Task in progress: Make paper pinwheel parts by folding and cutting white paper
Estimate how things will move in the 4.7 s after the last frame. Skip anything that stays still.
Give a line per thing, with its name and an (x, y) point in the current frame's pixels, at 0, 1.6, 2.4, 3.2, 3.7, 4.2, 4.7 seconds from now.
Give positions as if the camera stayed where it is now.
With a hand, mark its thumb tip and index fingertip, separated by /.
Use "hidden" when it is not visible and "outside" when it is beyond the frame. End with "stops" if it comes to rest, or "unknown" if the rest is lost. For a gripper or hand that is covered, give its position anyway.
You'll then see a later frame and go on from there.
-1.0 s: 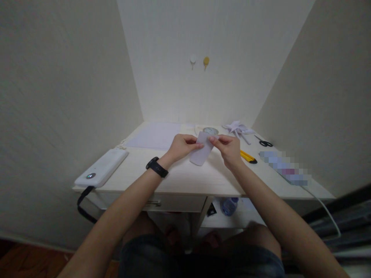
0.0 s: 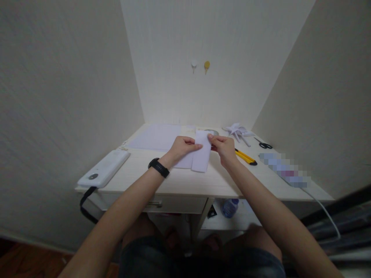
white paper folded into a triangle: (197, 154) (194, 155) (193, 153) (194, 160) (205, 157) (209, 167) (210, 169)
right hand: (208, 134)/(208, 141) (201, 146)/(203, 152) (199, 151)/(203, 157) (200, 150)/(201, 152) (206, 144)/(206, 144) (207, 153)/(208, 154) (230, 161)/(229, 161)

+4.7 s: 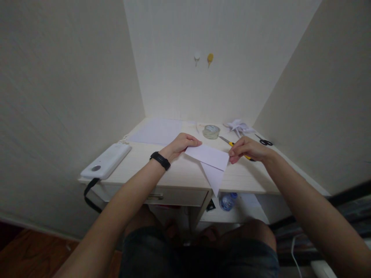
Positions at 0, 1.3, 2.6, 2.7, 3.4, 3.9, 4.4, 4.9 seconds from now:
white paper folded into a triangle: (211, 163) (236, 159) (218, 173) (215, 173) (214, 172) (225, 167) (228, 165) (217, 172)
left hand: (202, 144)/(199, 146) (204, 153)/(204, 155) (206, 160)/(205, 160) (204, 161)/(203, 161) (206, 160)/(205, 161) (204, 158)/(203, 159) (209, 151)/(207, 155) (208, 156)/(205, 159)
right hand: (231, 155)/(230, 156) (232, 144)/(233, 144) (213, 159)/(220, 162) (221, 161)/(225, 163) (213, 158)/(216, 162) (222, 150)/(224, 154) (227, 151)/(230, 155) (212, 156)/(214, 159)

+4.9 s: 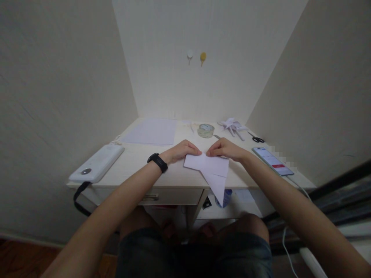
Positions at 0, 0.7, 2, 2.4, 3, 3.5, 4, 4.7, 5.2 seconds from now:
white paper folded into a triangle: (212, 171) (207, 158) (208, 169) (207, 169) (209, 166) (205, 167) stops
yellow utility knife: (217, 137) (232, 146) (222, 162) (223, 165) (228, 164) (231, 169) (233, 172) (230, 172) (230, 173)
left hand: (202, 155)/(200, 158) (196, 150)/(197, 150) (201, 174)/(201, 163) (203, 175)/(202, 162) (202, 176)/(203, 153) (201, 173)/(195, 162) (202, 173)/(190, 164) (210, 170)/(212, 161) (211, 171)/(212, 161)
right hand: (207, 155)/(208, 158) (238, 146)/(237, 143) (228, 166)/(222, 161) (231, 169)/(224, 163) (234, 170)/(228, 168) (235, 173)/(228, 167) (240, 176)/(232, 169) (226, 174)/(221, 170) (225, 173)/(219, 168)

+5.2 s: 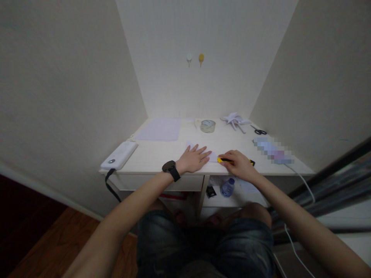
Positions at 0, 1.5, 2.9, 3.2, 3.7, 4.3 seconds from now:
white paper folded into a triangle: (204, 155) (204, 156) (202, 152) (199, 139) (198, 145) (211, 157)
yellow utility knife: (227, 161) (225, 159) (231, 153) (239, 147) (226, 150) (224, 154)
left hand: (209, 159)/(211, 152) (203, 157)/(204, 149) (197, 161)/(197, 163) (193, 146)/(193, 146) (190, 147)/(190, 146) (207, 163)/(210, 153)
right hand: (222, 161)/(217, 158) (222, 161)/(218, 160) (227, 153)/(224, 152) (236, 146)/(235, 145) (222, 151)/(222, 149) (220, 154)/(219, 153)

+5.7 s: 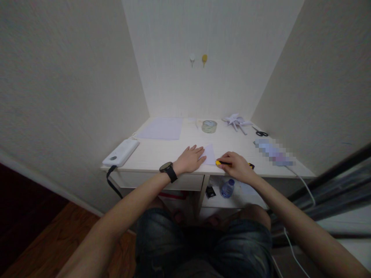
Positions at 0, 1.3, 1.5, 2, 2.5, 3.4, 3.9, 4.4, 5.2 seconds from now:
white paper folded into a triangle: (208, 155) (206, 157) (207, 157) (205, 156) (205, 156) (204, 153) (201, 146) (192, 136) (193, 141)
white rectangular paper strip: hidden hidden hidden hidden hidden hidden hidden (190, 158) (215, 154)
yellow utility knife: (224, 163) (225, 162) (227, 162) (239, 155) (238, 152) (236, 143) stops
left hand: (206, 158)/(205, 150) (200, 157)/(204, 151) (200, 157)/(204, 150) (198, 155)/(200, 149) (203, 164)/(203, 152) (200, 162)/(202, 149) (197, 151)/(200, 148) (184, 137)/(189, 136) unknown
right hand: (220, 164)/(216, 162) (222, 163)/(217, 162) (224, 163)/(220, 162) (235, 155)/(234, 155) (228, 143)/(237, 145) (215, 142)/(213, 142) (207, 153)/(212, 157) (204, 165)/(199, 157) (226, 158)/(225, 158)

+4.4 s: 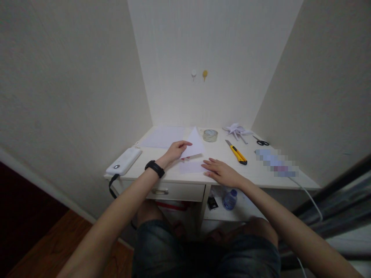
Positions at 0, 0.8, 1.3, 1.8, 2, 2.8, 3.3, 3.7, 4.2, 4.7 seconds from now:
white paper folded into a triangle: (194, 145) (194, 150) stops
white rectangular paper strip: (192, 167) (216, 163) (212, 148) (202, 138) (201, 136) (201, 138) (202, 139) (202, 138) (204, 137) (205, 144)
right hand: (206, 174)/(200, 166) (227, 168)/(226, 167) (223, 145)/(221, 146) (211, 136)/(212, 131) (209, 140)/(212, 138) (210, 139)/(211, 140) (210, 141)/(209, 139) (212, 140)/(212, 140) (216, 136)/(215, 135) (212, 143)/(211, 140)

